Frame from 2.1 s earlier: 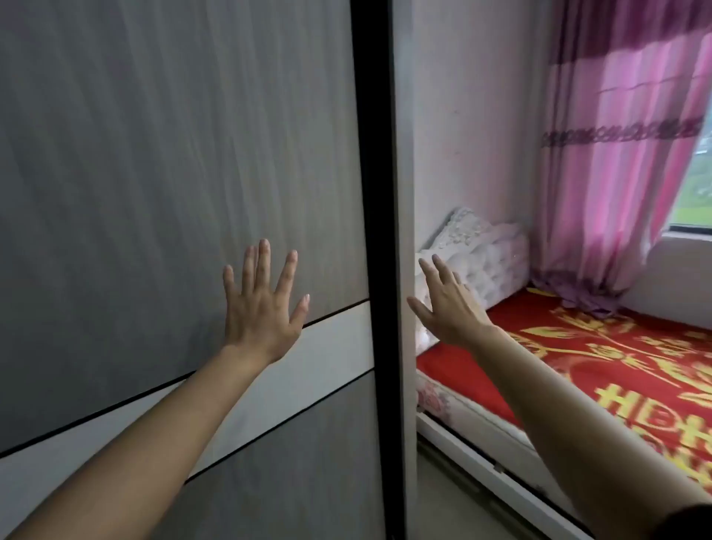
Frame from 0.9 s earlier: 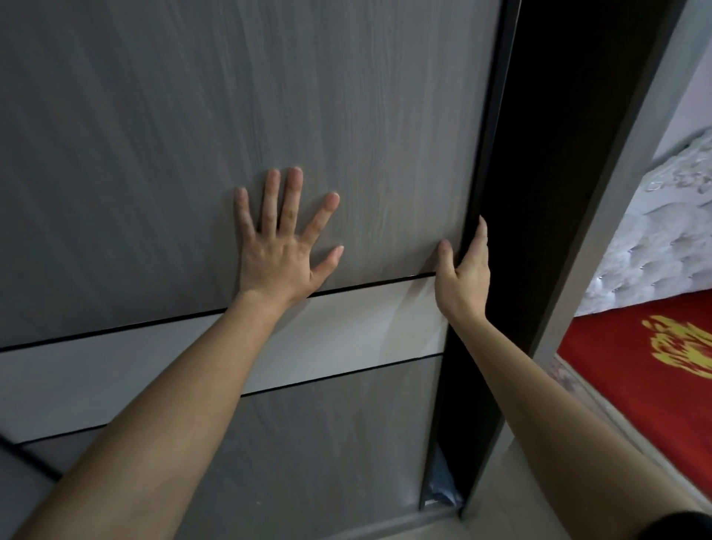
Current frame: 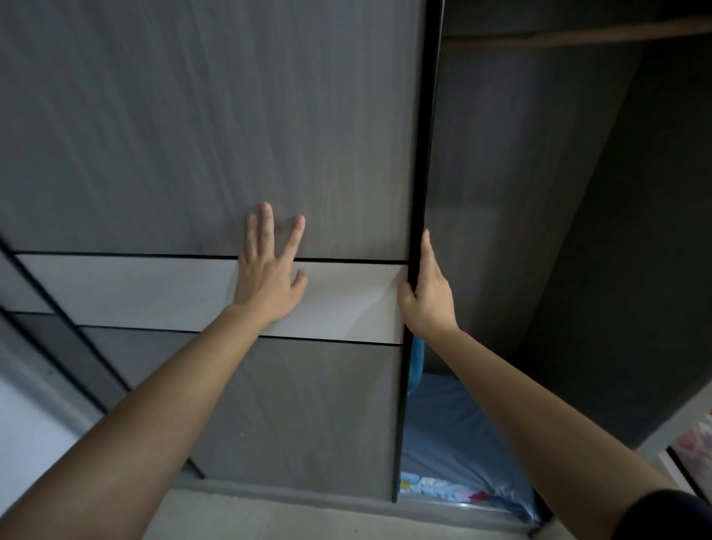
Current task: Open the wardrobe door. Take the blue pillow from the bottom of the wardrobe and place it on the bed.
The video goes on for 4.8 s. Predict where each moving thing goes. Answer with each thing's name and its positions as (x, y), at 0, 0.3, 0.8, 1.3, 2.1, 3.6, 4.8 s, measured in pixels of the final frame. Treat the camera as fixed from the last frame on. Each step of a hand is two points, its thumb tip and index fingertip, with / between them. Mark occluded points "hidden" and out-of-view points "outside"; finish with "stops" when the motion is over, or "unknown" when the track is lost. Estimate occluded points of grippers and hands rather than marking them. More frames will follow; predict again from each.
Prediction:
gray sliding wardrobe door with white stripe: (222, 284) (165, 282) (120, 281) (227, 424) stops
blue pillow: (456, 440) (456, 440) (456, 440) (456, 440) (456, 440) (438, 404) (528, 462)
left hand: (303, 270)/(296, 216) (257, 293)/(258, 230) (228, 309)/(232, 245) (332, 305)/(337, 287) (460, 385)/(463, 352) (415, 424)/(423, 413) (479, 457)/(503, 452)
right hand: (409, 281)/(426, 229) (358, 292)/(355, 230) (298, 290)/(294, 229) (391, 294)/(387, 275) (526, 389)/(529, 370) (459, 447)/(454, 420) (558, 511)/(547, 480)

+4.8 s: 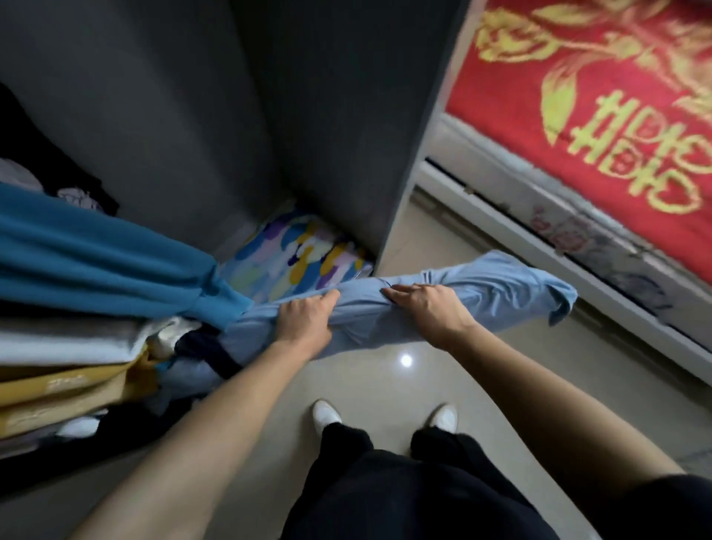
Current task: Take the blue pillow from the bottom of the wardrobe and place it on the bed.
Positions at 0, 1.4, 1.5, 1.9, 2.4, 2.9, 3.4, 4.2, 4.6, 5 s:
blue pillow: (373, 315) (601, 78) (612, 53) outside outside outside (525, 32) (514, 43) (519, 8) (504, 19)
left hand: (322, 319)/(335, 290) outside outside outside outside outside outside/(494, 4) (481, 8)/(466, 19) outside (487, 20)/(477, 8)
right hand: (404, 301)/(381, 282) outside outside outside outside outside (521, 22)/(530, 25) (548, 30)/(568, 53) (560, 5)/(579, 7) (512, 37)/(524, 35)

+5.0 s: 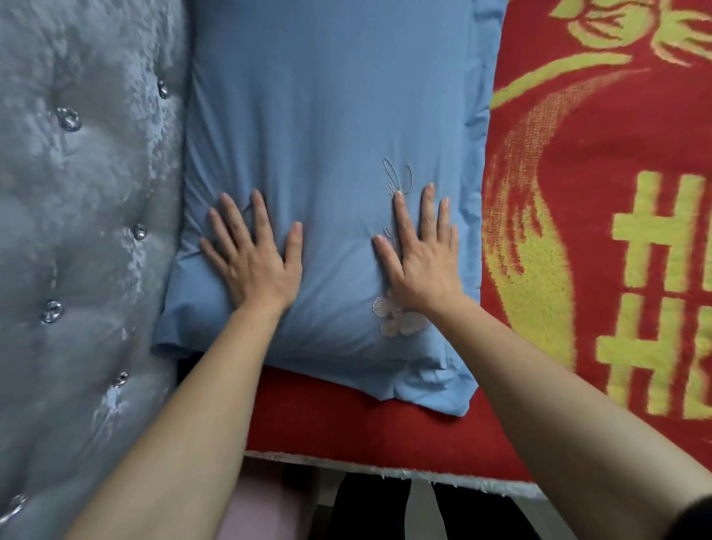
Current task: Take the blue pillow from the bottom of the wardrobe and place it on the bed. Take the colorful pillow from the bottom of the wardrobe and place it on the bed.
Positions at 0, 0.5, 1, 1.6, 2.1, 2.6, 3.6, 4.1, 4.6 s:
blue pillow: (334, 167) (351, 168) stops
left hand: (298, 230)/(256, 199) (305, 322)/(270, 289) (287, 388)/(259, 328) unknown
right hand: (380, 237)/(402, 196) (378, 335)/(395, 283) (477, 401)/(494, 297) unknown

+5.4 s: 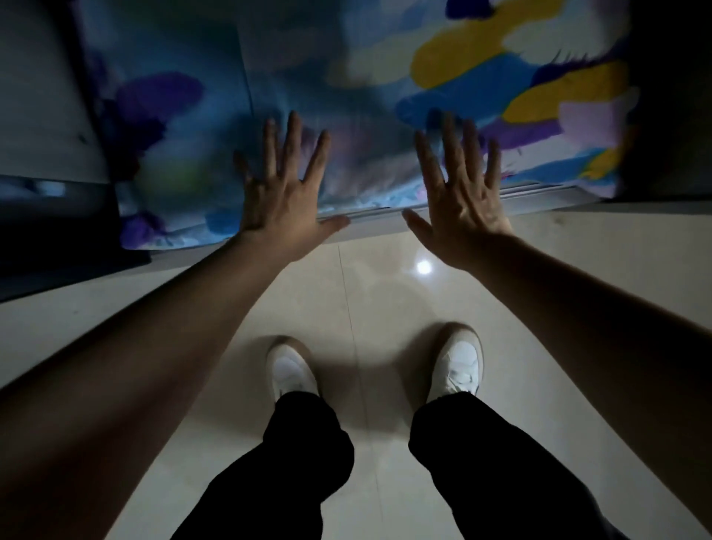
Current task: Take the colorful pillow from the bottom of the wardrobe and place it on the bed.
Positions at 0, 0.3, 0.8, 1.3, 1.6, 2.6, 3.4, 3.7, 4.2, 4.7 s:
colorful feather-patterned pillow: (356, 100) (349, 101) (325, 90) (438, 368) hidden hidden hidden hidden hidden hidden
left hand: (348, 216)/(321, 132) (326, 174)/(319, 136) (255, 210)/(248, 163) (235, 413)/(288, 235) unknown
right hand: (406, 208)/(425, 128) (401, 210)/(422, 126) (422, 207)/(401, 121) (647, 513)/(606, 313) unknown

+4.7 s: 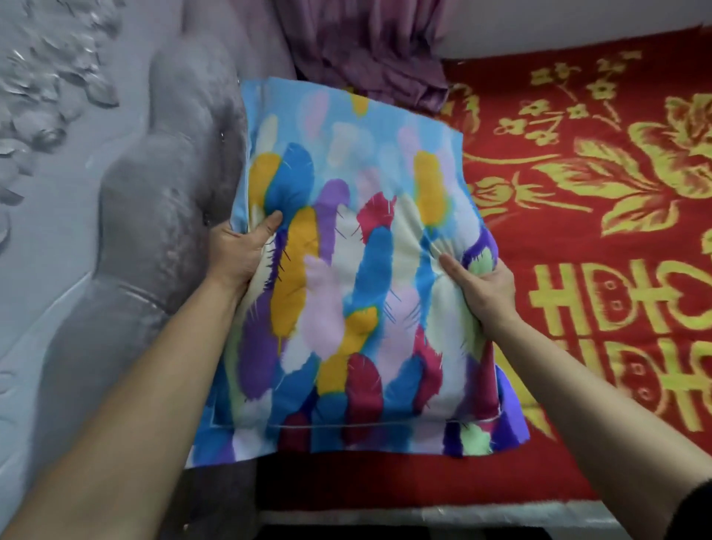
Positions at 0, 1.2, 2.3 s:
left hand: (282, 214)/(277, 212) (283, 293)/(268, 288) (328, 330)/(305, 307)
right hand: (442, 260)/(455, 258) (406, 281)/(406, 295) (399, 333)/(409, 297)

